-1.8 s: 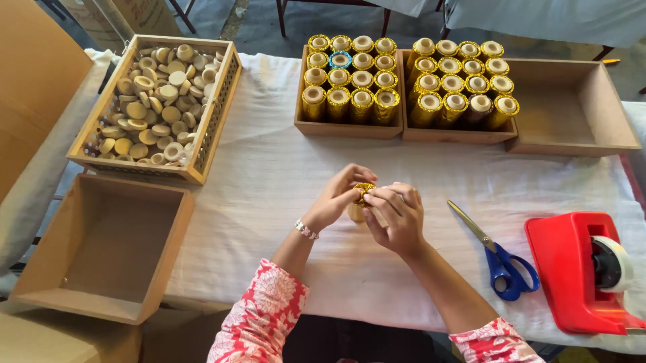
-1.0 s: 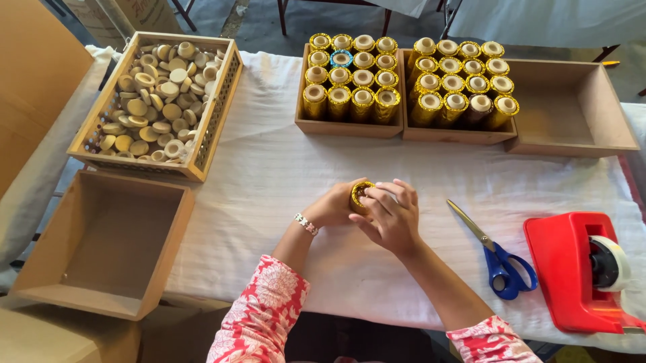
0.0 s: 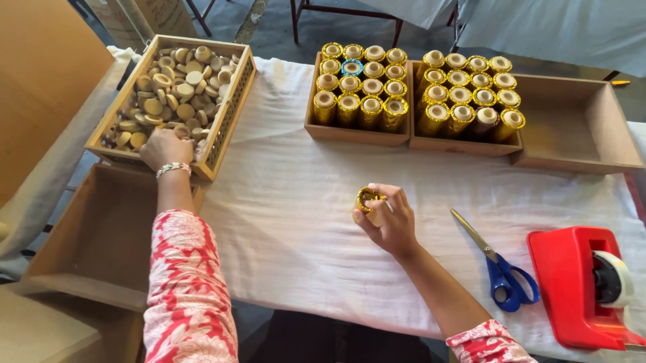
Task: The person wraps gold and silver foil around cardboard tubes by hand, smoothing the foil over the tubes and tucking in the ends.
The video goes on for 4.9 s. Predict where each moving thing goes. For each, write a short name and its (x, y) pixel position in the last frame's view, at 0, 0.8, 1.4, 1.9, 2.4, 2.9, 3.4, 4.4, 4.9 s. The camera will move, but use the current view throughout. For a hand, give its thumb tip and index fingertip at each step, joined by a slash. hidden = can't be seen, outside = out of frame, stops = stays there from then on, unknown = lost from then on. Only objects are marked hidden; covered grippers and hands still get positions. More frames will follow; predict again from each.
round wooden cap: hidden (174, 129) (373, 195) (369, 198) stops
left hand: (194, 142)/(178, 145) (190, 115)/(186, 112) (384, 186)/(385, 173) (348, 180)/(380, 189) (376, 232)/(383, 200) (373, 225)/(377, 206) (373, 226)/(377, 206) (374, 223)/(378, 205) (359, 224)/(373, 164)
right hand: (354, 209)/(369, 205) (354, 213)/(368, 207) (360, 211)/(389, 188) (355, 221)/(372, 197) (376, 246)/(370, 198) (354, 241)/(367, 206) (347, 220)/(368, 202) (357, 217)/(370, 201) (363, 221)/(377, 189)

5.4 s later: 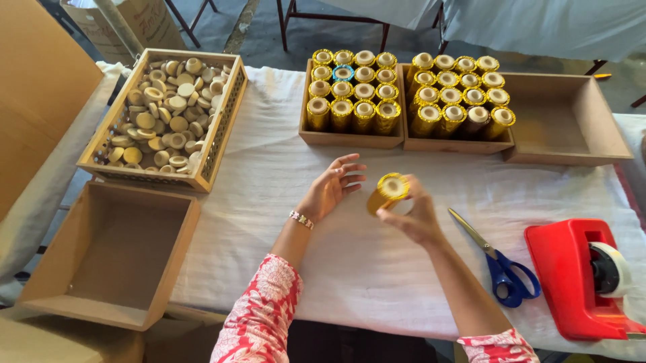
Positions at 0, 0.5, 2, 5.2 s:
gold foil-wrapped tube: (387, 195) (562, 86) (524, 79) (524, 79)
round wooden cap: (394, 186) (586, 71) (536, 65) (536, 65)
left hand: (341, 169)/(357, 155) (349, 171)/(361, 160) (351, 169)/(362, 157) outside
right hand: (380, 211)/(389, 184) (543, 98)/(578, 83) (562, 95)/(566, 84) (360, 194)/(361, 203)

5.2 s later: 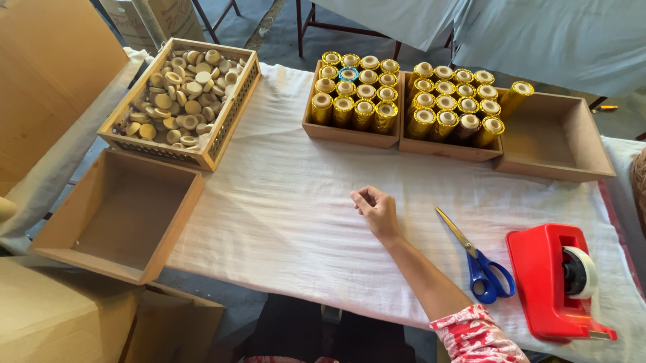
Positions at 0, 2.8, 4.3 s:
right hand: (353, 193)/(353, 201) (356, 195)/(369, 192) (420, 161)/(400, 168)

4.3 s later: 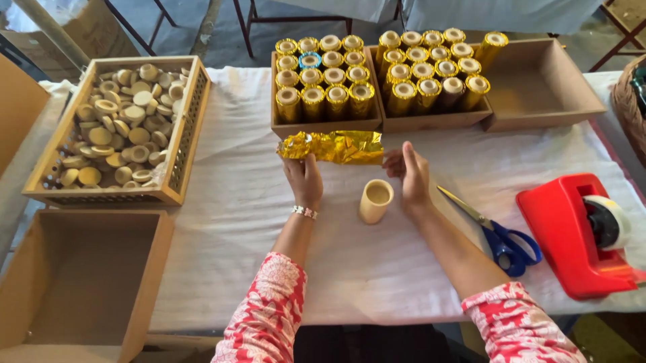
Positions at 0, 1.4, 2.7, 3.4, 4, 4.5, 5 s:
gold and silver foil sheet: (333, 147) (334, 152) (346, 149) stops
left hand: (309, 154)/(296, 144) (326, 154)/(306, 134) (367, 178)/(361, 170) (363, 179)/(360, 174) stops
right hand: (408, 145)/(387, 157) (362, 166)/(371, 167) (373, 158)/(373, 155) (369, 163)/(366, 159) stops

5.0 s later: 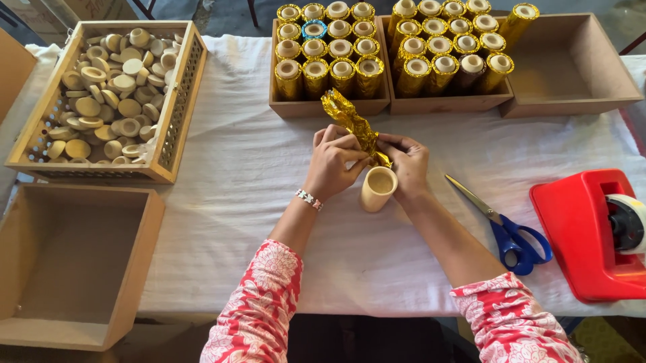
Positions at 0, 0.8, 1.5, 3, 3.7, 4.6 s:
gold and silver foil sheet: (355, 126) (356, 121) (354, 122) (369, 120) (371, 127) (361, 130)
left hand: (369, 162)/(369, 157) (362, 151)/(360, 146) (366, 158)/(358, 148) (350, 145)/(349, 128) (338, 145)/(347, 119) (315, 123)/(282, 97)
right hand: (383, 144)/(379, 136) (375, 148)/(373, 143) (375, 151)/(373, 134) (388, 138)/(392, 131) (376, 164)/(366, 150) (376, 169)/(366, 157)

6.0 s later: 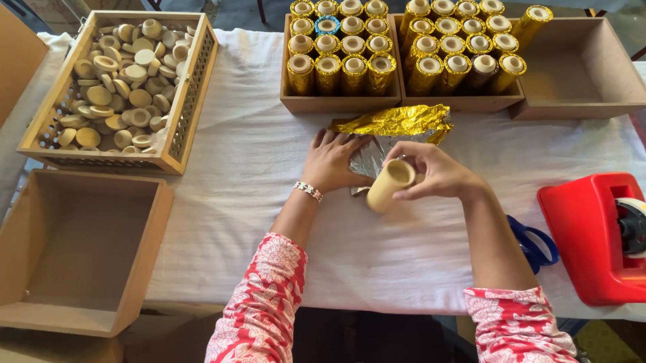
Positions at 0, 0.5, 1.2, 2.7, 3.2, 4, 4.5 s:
bare cardboard tube: (390, 186) (388, 161) (378, 173) (379, 170) (381, 169) (379, 172) (378, 175)
gold and silver foil sheet: (389, 139) (395, 142) (395, 140) (410, 151) (409, 145) stops
left hand: (370, 185)/(365, 137) (370, 197)/(361, 131) (365, 155)/(363, 141) (359, 191)/(359, 157) (360, 187)/(366, 154) (356, 164)/(362, 151) (360, 178)/(362, 152)
right hand: (396, 203)/(385, 170) (403, 176)/(404, 150) (396, 189)/(387, 160) (427, 181)/(424, 172) (418, 186)/(420, 167) (395, 187)/(394, 157) (394, 187)/(393, 161)

